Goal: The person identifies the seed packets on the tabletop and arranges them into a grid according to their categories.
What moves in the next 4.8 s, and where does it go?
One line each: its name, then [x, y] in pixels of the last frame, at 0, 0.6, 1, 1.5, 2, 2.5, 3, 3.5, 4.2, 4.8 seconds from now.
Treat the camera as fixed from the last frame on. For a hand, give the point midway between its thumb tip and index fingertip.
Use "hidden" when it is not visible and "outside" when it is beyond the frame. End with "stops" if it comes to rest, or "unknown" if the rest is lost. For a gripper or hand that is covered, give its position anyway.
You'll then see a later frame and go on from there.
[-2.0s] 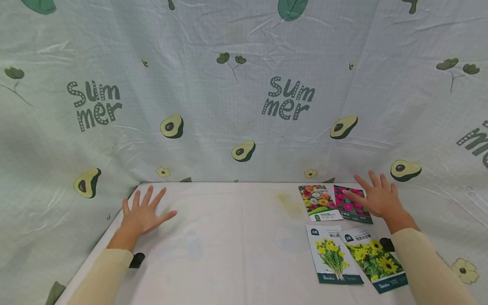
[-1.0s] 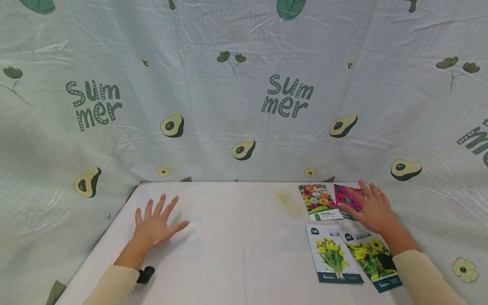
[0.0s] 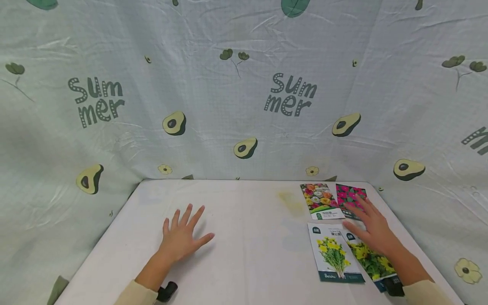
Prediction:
left hand: [205, 220] [226, 227] [247, 232] [266, 238] [287, 244] [309, 251] [324, 256] [335, 255] [343, 257] [345, 256]
right hand: [341, 214] [338, 223] [338, 227] [342, 233] [345, 240] [348, 242] [350, 244] [351, 246] stops

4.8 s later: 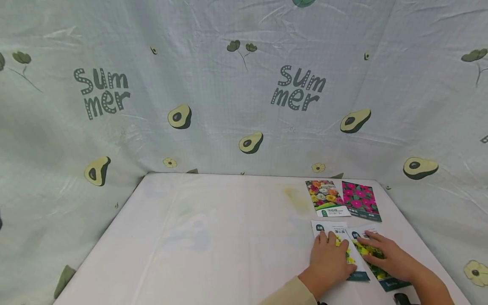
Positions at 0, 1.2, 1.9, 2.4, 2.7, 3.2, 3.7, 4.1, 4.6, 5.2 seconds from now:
white dandelion seed packet: [339, 250] [330, 248] [326, 248] [324, 249] [321, 249] [318, 249] [314, 249] [307, 248] [301, 248] [295, 249]
left hand: [349, 255] [342, 255] [341, 256] [339, 257] [337, 255] [334, 255] [329, 255] [322, 254] unknown

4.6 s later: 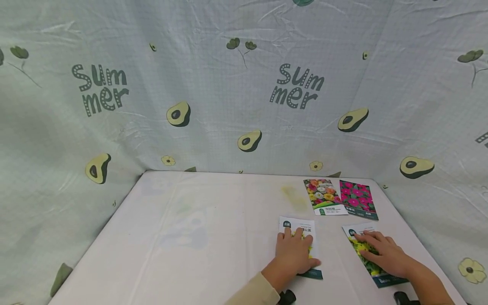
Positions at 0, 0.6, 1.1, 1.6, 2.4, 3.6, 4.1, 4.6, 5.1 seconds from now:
white dandelion seed packet: [299, 246] [293, 247] [291, 247] [289, 246] [285, 246] [279, 246] stops

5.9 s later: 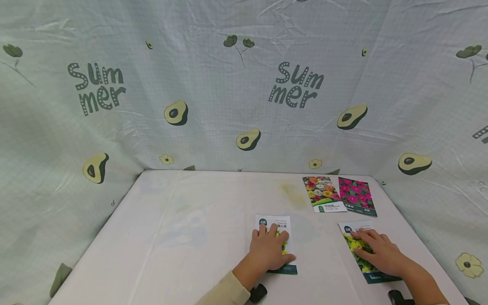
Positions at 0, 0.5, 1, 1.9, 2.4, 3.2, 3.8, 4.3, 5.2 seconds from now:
white dandelion seed packet: [274, 243] [275, 244] [273, 243] [264, 244] [258, 244] [250, 244] [243, 243] [240, 243] [236, 243]
left hand: [288, 247] [288, 247] [287, 247] [278, 247] [272, 247] [264, 247] [257, 246] [253, 245] [251, 245]

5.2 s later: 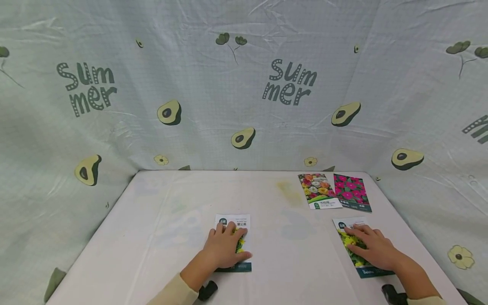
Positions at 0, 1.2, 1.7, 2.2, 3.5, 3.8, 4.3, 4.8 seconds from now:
yellow sunflower seed packet: [361, 247] [354, 247] [348, 246] [343, 246] [323, 244] [319, 243] [310, 244] [302, 243]
right hand: [341, 238] [333, 239] [328, 238] [322, 238] [303, 236] [298, 236] [291, 237] [283, 237]

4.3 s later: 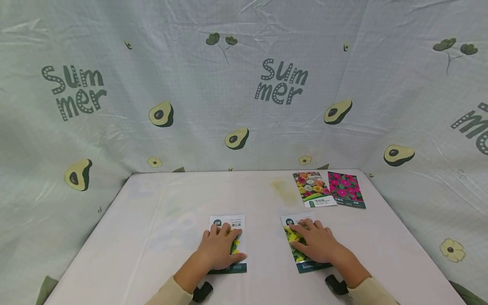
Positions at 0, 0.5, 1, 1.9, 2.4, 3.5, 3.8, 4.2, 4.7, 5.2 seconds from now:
yellow sunflower seed packet: [306, 242] [298, 242] [291, 242] [280, 241] stops
right hand: [287, 236] [278, 237] [272, 237] [261, 235] [258, 236] [256, 236] [256, 236] [258, 233] [279, 204] [295, 189]

